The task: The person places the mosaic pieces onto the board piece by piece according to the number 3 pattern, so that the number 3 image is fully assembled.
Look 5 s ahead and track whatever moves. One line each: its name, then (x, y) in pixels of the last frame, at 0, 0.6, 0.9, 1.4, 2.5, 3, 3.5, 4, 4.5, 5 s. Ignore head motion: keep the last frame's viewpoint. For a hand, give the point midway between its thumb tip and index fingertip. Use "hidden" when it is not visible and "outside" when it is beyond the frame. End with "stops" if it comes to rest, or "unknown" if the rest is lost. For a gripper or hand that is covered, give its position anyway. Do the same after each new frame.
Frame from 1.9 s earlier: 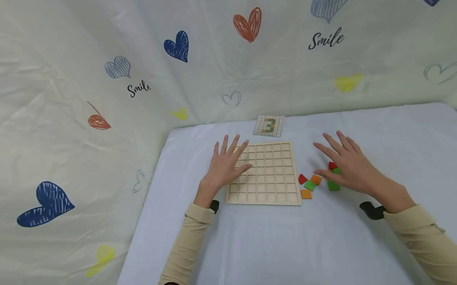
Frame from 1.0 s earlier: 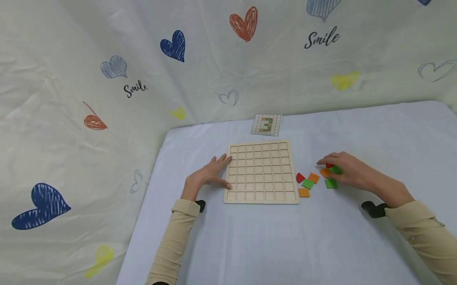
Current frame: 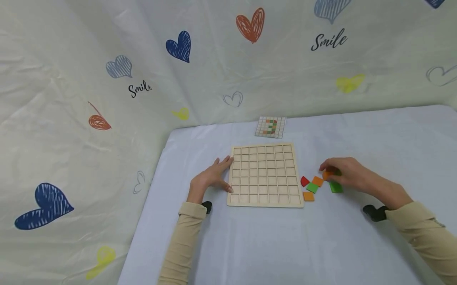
orange square tile: (327, 175) (319, 171) (314, 169) (302, 162) (271, 154) (260, 155) (256, 156) stops
right hand: (331, 177) (325, 171) (321, 169) (310, 163) (277, 154) (266, 155) (263, 156) (262, 157) (267, 155) (280, 158)

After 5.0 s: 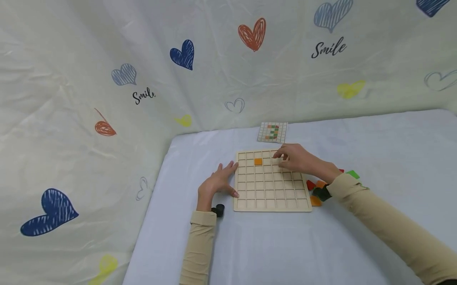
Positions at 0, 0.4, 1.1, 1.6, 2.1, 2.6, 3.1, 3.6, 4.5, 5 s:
green square tile: (318, 192) (318, 192) (318, 192) (318, 192) (318, 192) (319, 192) (315, 190) (310, 183) (291, 166) (284, 161)
right hand: (283, 162) (294, 167) (316, 177) (324, 185) (323, 195) (325, 195) (320, 192) (317, 181) (298, 166) (291, 161)

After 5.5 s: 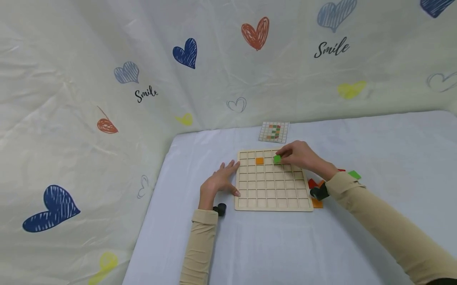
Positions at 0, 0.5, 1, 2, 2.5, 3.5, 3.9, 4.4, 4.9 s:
green square tile: (278, 159) (269, 160) stops
right hand: (284, 158) (276, 158) (274, 160) (275, 161) (288, 163) (321, 173) (329, 182) (322, 184) (321, 185)

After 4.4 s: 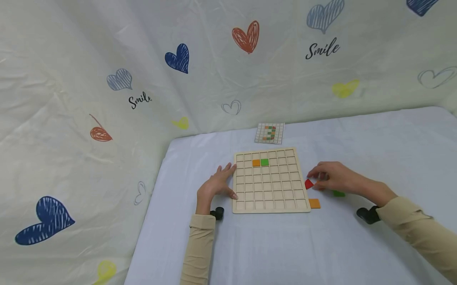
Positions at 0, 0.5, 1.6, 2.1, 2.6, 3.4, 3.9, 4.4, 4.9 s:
red quarter-circle tile: (308, 184) (309, 183) (299, 166) (287, 162) (280, 161) (273, 162) stops
right hand: (317, 184) (316, 185) (305, 168) (293, 162) (284, 159) (279, 159) (278, 159) (281, 160) (294, 164)

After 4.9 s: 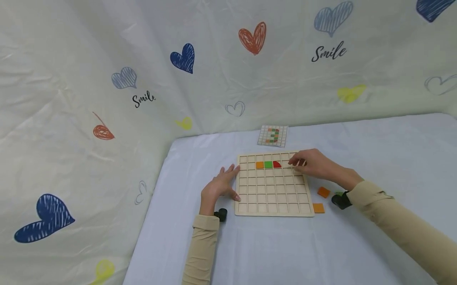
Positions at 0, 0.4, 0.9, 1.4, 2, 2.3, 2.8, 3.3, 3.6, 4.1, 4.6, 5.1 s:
green square tile: (338, 194) (338, 194) (338, 194) (338, 194) (338, 194) (338, 194) (342, 196) (338, 192) (332, 187) (321, 180) (307, 176) (301, 169)
right hand: (298, 168) (312, 175) (323, 184) (329, 195) (332, 191) (342, 189) (346, 200) (340, 193) (337, 190) (326, 180) (315, 175) (310, 170)

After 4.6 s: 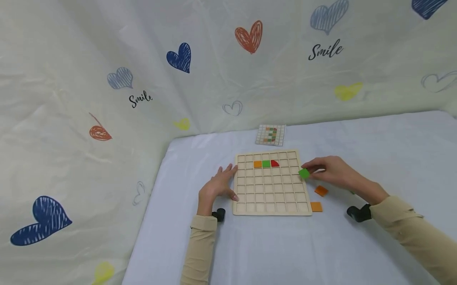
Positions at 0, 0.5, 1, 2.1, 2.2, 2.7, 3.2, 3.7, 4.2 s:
green square tile: (304, 174) (299, 168) (288, 170) (275, 170) stops
right hand: (313, 174) (307, 169) (295, 169) (282, 171) (282, 172) (283, 172) (292, 170) (306, 176) (323, 185)

